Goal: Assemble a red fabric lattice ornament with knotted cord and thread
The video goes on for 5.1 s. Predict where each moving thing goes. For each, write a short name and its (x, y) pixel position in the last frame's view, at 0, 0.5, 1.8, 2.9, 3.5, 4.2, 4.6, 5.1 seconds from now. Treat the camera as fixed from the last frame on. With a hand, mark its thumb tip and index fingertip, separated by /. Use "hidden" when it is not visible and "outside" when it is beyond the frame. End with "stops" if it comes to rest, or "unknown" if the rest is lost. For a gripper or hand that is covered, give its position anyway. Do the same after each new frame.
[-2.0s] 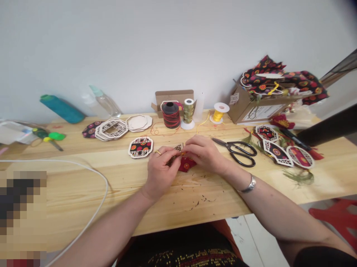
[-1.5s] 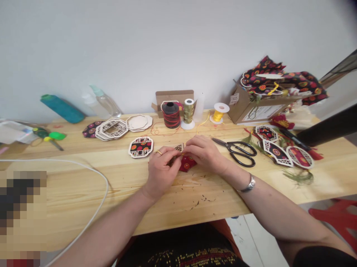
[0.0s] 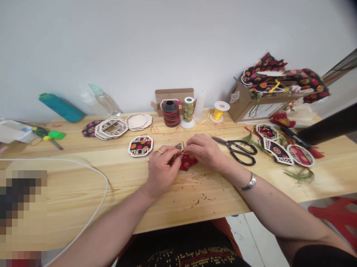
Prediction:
right hand: (188, 148)/(185, 153) (188, 148)/(184, 153) (188, 150)/(184, 154) (189, 145)/(191, 154) (180, 153)/(184, 159) (182, 150)/(190, 159) (181, 153)/(186, 158) (187, 153)/(188, 159)

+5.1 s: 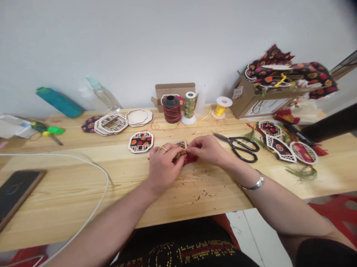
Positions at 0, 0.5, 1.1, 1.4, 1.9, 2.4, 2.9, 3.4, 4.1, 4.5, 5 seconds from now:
left hand: (183, 153)/(185, 151) (183, 153)/(185, 153) (182, 152)/(185, 149) (183, 152)/(186, 150) (181, 151)/(185, 152) (181, 151)/(183, 151) (181, 150)/(185, 149) (182, 150)/(185, 150) (179, 147)/(180, 149) stops
right hand: (188, 150)/(189, 155) (190, 148)/(189, 152) (188, 148)/(186, 150) (187, 147)/(186, 150) (187, 147)/(185, 150) (188, 145)/(185, 148) (188, 143)/(184, 148) (187, 144)/(184, 148) (185, 145)/(181, 147) (185, 146)/(182, 150) (185, 146)/(183, 150)

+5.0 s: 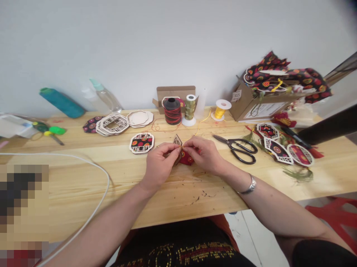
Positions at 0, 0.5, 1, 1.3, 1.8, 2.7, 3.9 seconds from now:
left hand: (180, 149)/(182, 149) (180, 149)/(183, 149) (180, 150)/(183, 152) (181, 151)/(184, 153) (180, 152)/(184, 154) (185, 155)/(185, 152) (181, 153)/(183, 154)
right hand: (186, 148)/(184, 151) (186, 147)/(184, 153) (184, 148)/(179, 143) (184, 150)/(180, 149) (184, 149)/(184, 151) (185, 146)/(185, 152) (190, 147)/(181, 153)

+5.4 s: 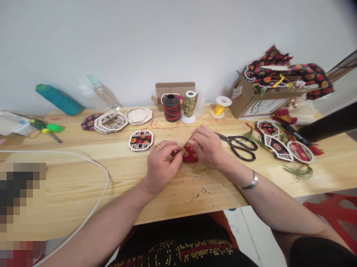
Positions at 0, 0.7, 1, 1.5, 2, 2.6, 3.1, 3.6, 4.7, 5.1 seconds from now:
left hand: (181, 150)/(183, 150) (180, 150)/(183, 150) (181, 151)/(184, 150) (184, 152)/(185, 144) (182, 152)/(184, 151) (183, 153)/(185, 147) (185, 154)/(186, 149) (187, 153)/(191, 150) (185, 147)/(185, 146) (186, 148)/(185, 147)
right hand: (188, 140)/(191, 148) (185, 148)/(182, 151) (185, 146)/(184, 150) (185, 145)/(186, 148) (186, 143)/(187, 148) (185, 146)/(186, 149) (185, 145)/(185, 149) (186, 145)/(185, 149) (186, 141)/(187, 147) (185, 141)/(189, 148)

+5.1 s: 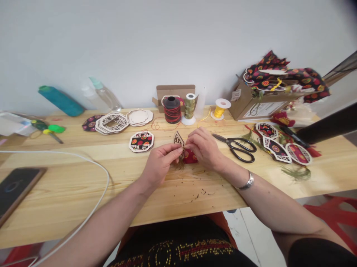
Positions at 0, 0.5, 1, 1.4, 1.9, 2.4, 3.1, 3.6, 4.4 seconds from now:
right hand: (185, 142)/(189, 149) (186, 143)/(188, 149) (186, 145)/(188, 150) (186, 145)/(190, 151) (185, 145)/(191, 152) (188, 143)/(194, 154) (184, 150)/(184, 145) (186, 147)/(185, 148) (188, 145)/(187, 150)

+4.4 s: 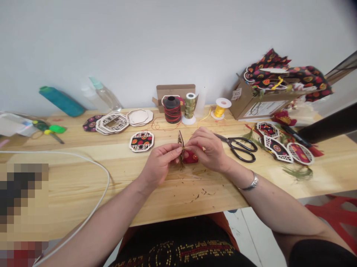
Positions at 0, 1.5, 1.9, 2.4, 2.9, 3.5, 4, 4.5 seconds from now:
left hand: (185, 149)/(186, 149) (183, 147)/(185, 150) (184, 148)/(185, 150) (185, 149)/(187, 151) (184, 150)/(185, 150) (184, 139)/(186, 140) (183, 141)/(184, 141) (184, 143)/(186, 143)
right hand: (188, 144)/(187, 150) (188, 144)/(189, 149) (189, 143)/(190, 149) (189, 143)/(191, 150) (192, 138)/(193, 146) (187, 140)/(184, 138) (185, 142)/(184, 139) (185, 142)/(186, 145)

